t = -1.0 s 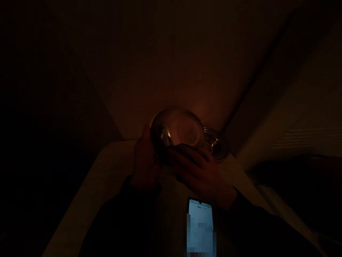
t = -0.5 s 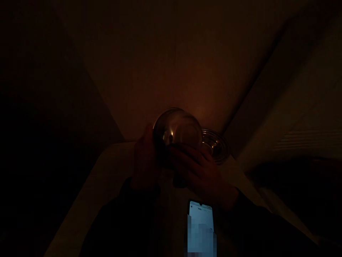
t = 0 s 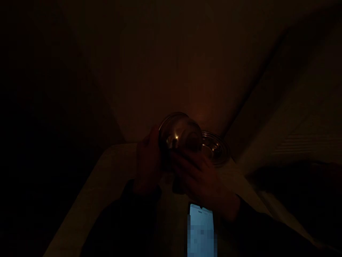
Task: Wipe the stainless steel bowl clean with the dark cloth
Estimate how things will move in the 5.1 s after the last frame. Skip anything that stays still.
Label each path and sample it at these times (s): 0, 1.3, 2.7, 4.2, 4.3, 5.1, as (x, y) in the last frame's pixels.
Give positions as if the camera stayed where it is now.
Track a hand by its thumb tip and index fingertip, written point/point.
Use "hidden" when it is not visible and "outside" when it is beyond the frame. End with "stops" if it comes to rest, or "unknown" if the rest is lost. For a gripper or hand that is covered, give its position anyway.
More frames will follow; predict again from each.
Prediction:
dark cloth: (175, 167) (187, 165) (178, 162) (188, 146) (187, 149) (185, 149)
right hand: (182, 167)/(171, 156) (189, 151)/(179, 135) (181, 162)/(170, 139) (185, 150)/(187, 141) (183, 158)/(185, 142) (183, 155)/(181, 142)

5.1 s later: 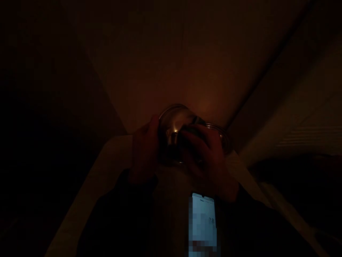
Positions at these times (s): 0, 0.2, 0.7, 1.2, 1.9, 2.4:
dark cloth: (190, 140) (187, 143) (186, 133) (195, 132) (187, 132) (188, 130)
right hand: (187, 146)/(185, 132) (188, 150)/(183, 135) (181, 160)/(178, 147) (184, 158)/(183, 135) (184, 148)/(177, 129) (177, 148)/(169, 134)

